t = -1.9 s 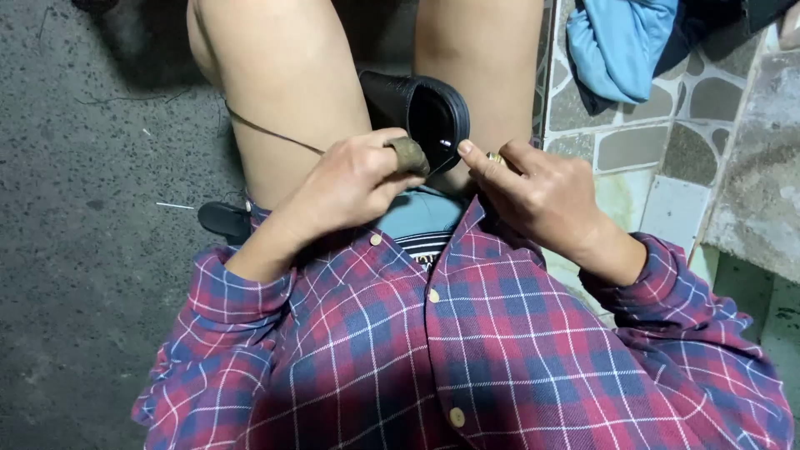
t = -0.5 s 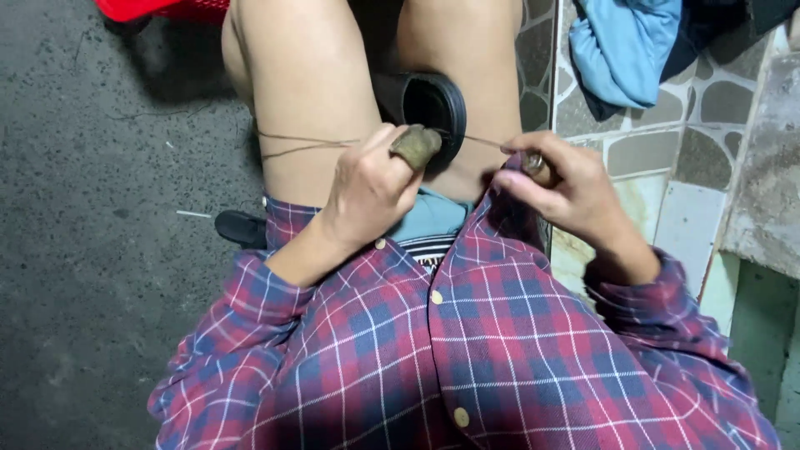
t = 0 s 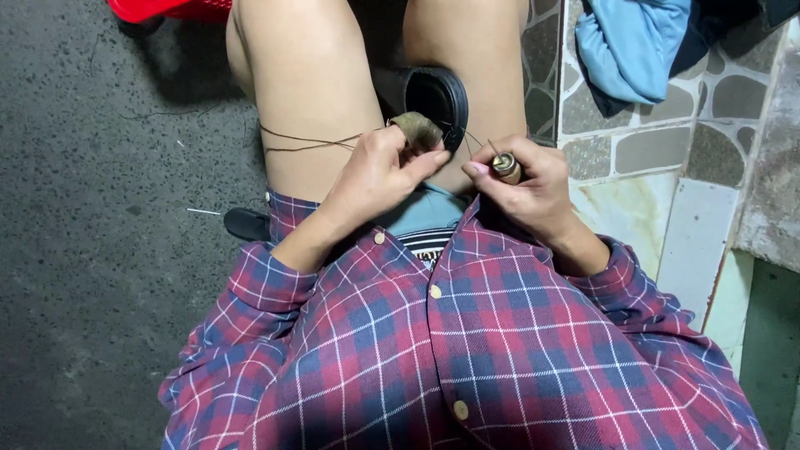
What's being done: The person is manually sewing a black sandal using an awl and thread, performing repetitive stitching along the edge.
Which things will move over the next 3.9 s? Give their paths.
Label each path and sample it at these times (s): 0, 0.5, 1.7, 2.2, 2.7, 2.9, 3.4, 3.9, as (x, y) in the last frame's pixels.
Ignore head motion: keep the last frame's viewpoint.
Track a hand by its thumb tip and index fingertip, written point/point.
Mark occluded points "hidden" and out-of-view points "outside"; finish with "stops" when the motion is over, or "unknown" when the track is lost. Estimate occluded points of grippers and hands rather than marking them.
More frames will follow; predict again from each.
wooden-handled awl: (505, 166) (486, 159) (499, 114) (508, 107) (499, 104) (493, 110) (491, 109) (607, 103)
dark sewing thread: (319, 143) (318, 150) (310, 179) (408, 120) (430, 80) (399, 112) (407, 128) (508, 133)
left hand: (447, 153)/(442, 146) (441, 139)/(442, 143) (442, 150)/(432, 142) outside outside/(397, 25) outside outside (478, 164)/(481, 175)
right hand: (468, 167)/(471, 162) (476, 167)/(472, 145) (481, 127)/(487, 100) (466, 131)/(471, 129) (461, 127)/(470, 121) (455, 136)/(462, 128) (450, 130)/(465, 132) (555, 128)/(555, 131)

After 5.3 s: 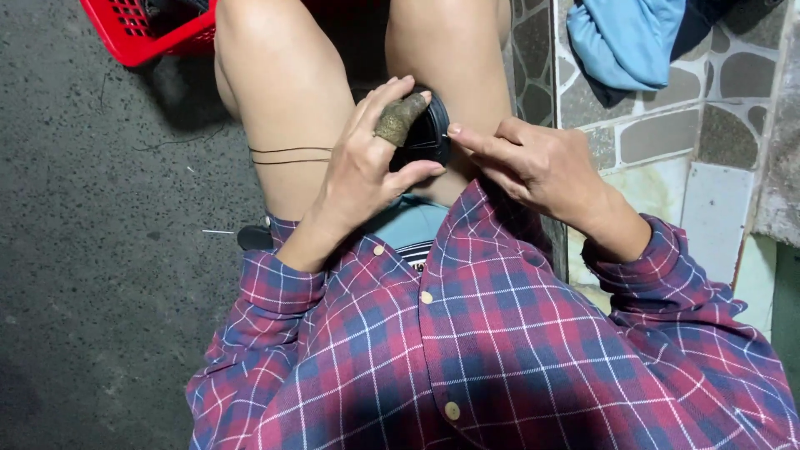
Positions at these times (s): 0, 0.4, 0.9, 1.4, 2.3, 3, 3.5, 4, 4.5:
black sandal: (422, 131) (424, 131) (425, 127) (423, 125) (420, 138) (408, 144) (412, 135) (400, 129) (412, 146)
wooden-handled awl: (481, 145) (481, 144) (500, 144) (479, 133) (485, 184) (483, 182) (482, 180) (530, 187) (518, 199)
dark sewing thread: (298, 155) (298, 155) (298, 155) (298, 155) (309, 167) (300, 199) (311, 190) (321, 189) (310, 194)
left hand: (442, 167)/(419, 93) (445, 160)/(423, 95) (450, 157)/(422, 109) (455, 157)/(414, 116) (443, 189)/(417, 185) (447, 214)/(453, 202) (436, 185)/(426, 178) (441, 177)/(446, 145) (422, 201)/(414, 180)
right hand: (478, 156)/(455, 132) (479, 154)/(454, 130) (512, 156)/(455, 127) (473, 150)/(445, 132) (476, 195)/(458, 179) (474, 191)/(455, 175) (474, 192)/(455, 176) (541, 216)/(506, 174) (492, 218)/(493, 185)

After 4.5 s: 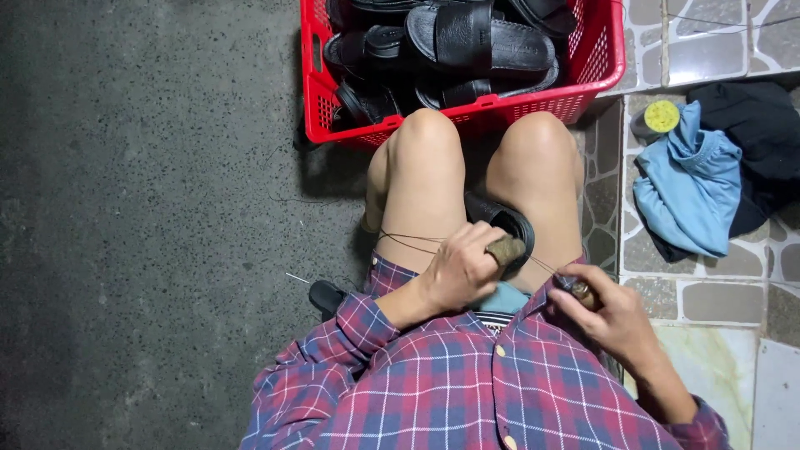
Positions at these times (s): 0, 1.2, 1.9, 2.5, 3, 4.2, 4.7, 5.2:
wooden-handled awl: (580, 290) (554, 288) (576, 273) (563, 263) (563, 249) (558, 257) (567, 261) (577, 265)
dark sewing thread: (415, 243) (431, 239) (429, 238) (423, 240) (488, 232) (442, 214) (430, 195) (430, 195)
left hand: (500, 268)/(501, 248) (529, 263)/(520, 267) (510, 239)/(510, 251) (508, 260)/(492, 257) (489, 167)/(504, 186) (350, 154)/(348, 164) (514, 242)/(509, 193) (531, 269)/(491, 250)
right hand: (555, 301)/(559, 275) (521, 288)/(524, 278) (568, 267)/(561, 252) (540, 259)/(549, 240) (529, 257)/(534, 261) (555, 269)/(542, 243) stops

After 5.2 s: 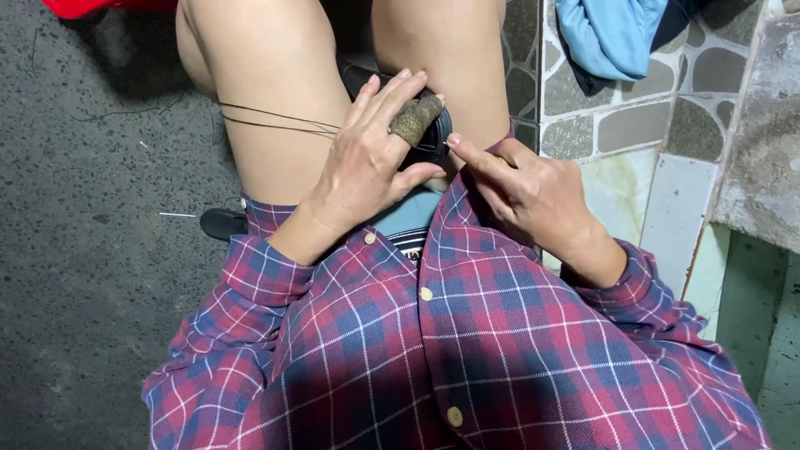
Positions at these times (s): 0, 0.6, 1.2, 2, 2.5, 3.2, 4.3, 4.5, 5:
black sandal: (422, 135) (405, 129) (386, 120) (402, 123) (398, 123) (402, 121) stops
wooden-handled awl: (502, 161) (483, 154) (474, 177) (478, 173) (478, 169) (483, 177) (490, 200) (485, 204) (466, 187)
dark sewing thread: (285, 122) (285, 122) (285, 122) (288, 168) (295, 175) (287, 185) (305, 201) (307, 199) (300, 203)
left hand: (449, 177)/(394, 162) (445, 182)/(434, 112) (426, 189)/(428, 139) (425, 160)/(431, 151) (432, 211)/(438, 209) (423, 174)/(424, 160) (456, 168)/(440, 197) (451, 175)/(436, 186) (423, 170)/(427, 185)
right hand: (478, 171)/(457, 142) (473, 171)/(448, 147) (457, 182)/(442, 164) (466, 178)/(449, 164) (462, 175)/(448, 163) (467, 189)/(446, 168) (457, 196)/(456, 189) (451, 199)/(449, 196) (464, 197)/(451, 179)

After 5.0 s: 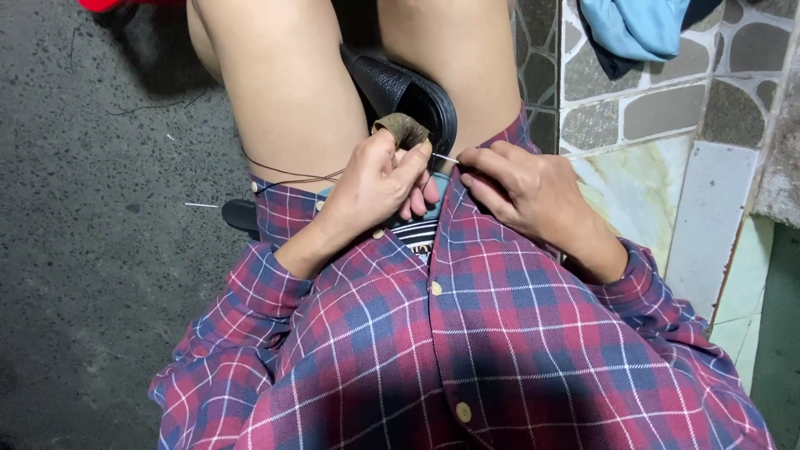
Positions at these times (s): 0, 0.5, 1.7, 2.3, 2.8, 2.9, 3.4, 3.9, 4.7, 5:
black sandal: (408, 100) (406, 106) (409, 103) (409, 103) (409, 103) (409, 103) (425, 118) (417, 117) (394, 91) (390, 94)
wooden-handled awl: (472, 165) (758, 91) (489, 121) (517, 121) (492, 134) (495, 137) (512, 140) (490, 138) (473, 175) (469, 160)
dark sewing thread: (300, 176) (485, 132) (406, 83) (457, 86) (351, 106) (273, 92) (273, 92) (273, 92) (268, 152) (264, 151)
left hand: (428, 148)/(433, 165) (425, 154)/(416, 120) outside/(415, 7) (384, 103)/(390, 117) (323, 89)/(315, 39) (423, 134)/(405, 67) (454, 158)/(406, 144) (458, 159)/(437, 119) (431, 198)/(437, 190) (410, 149)/(415, 141)
right hand: (471, 176)/(457, 157) outside/(774, 34) (449, 146)/(451, 149) (502, 133)/(496, 90) (487, 155)/(466, 123) (490, 159)/(464, 127) (511, 151)/(462, 126) (482, 158)/(456, 131) (468, 182)/(447, 172) (463, 167)/(441, 156)

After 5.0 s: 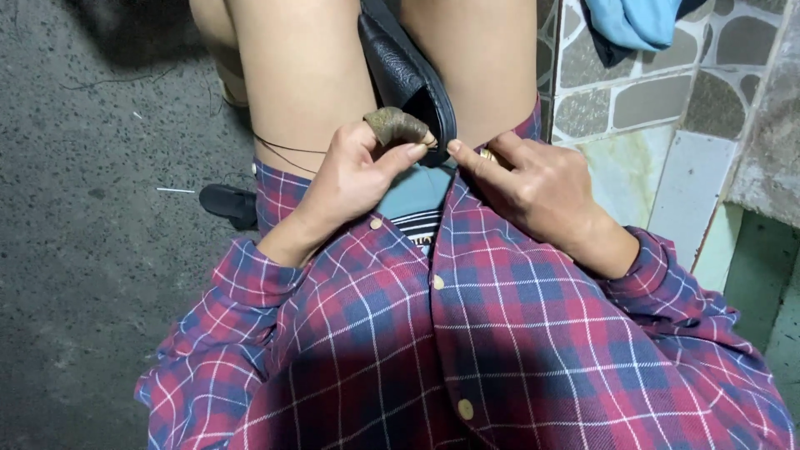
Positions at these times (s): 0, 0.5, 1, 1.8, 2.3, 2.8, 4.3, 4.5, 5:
black sandal: (408, 85) (422, 76) (434, 83) (430, 89) (425, 90) (430, 92) (430, 137) stops
wooden-handled awl: (488, 156) (503, 151) (565, 182) (500, 184) (491, 178) (737, 144) (509, 144) (504, 144) (633, 113)
dark sewing thread: (290, 153) (306, 152) (320, 155) (338, 167) (330, 165) (498, 156) (450, 126) (449, 129) (511, 151)
left hand: (429, 145)/(434, 137) (444, 136)/(448, 126) (460, 134)/(451, 116) (465, 161)/(455, 174) (440, 150)/(438, 159) (429, 140)/(427, 126) outside/(496, 16) outside/(474, 3) (409, 112)/(419, 133)
right hand: (480, 164)/(458, 152) (486, 159)/(466, 145) (562, 202)/(534, 162) (463, 188)/(465, 181) (484, 185)/(470, 166) outside (465, 156)/(469, 153) (456, 157)/(462, 163) (575, 130)/(573, 115)

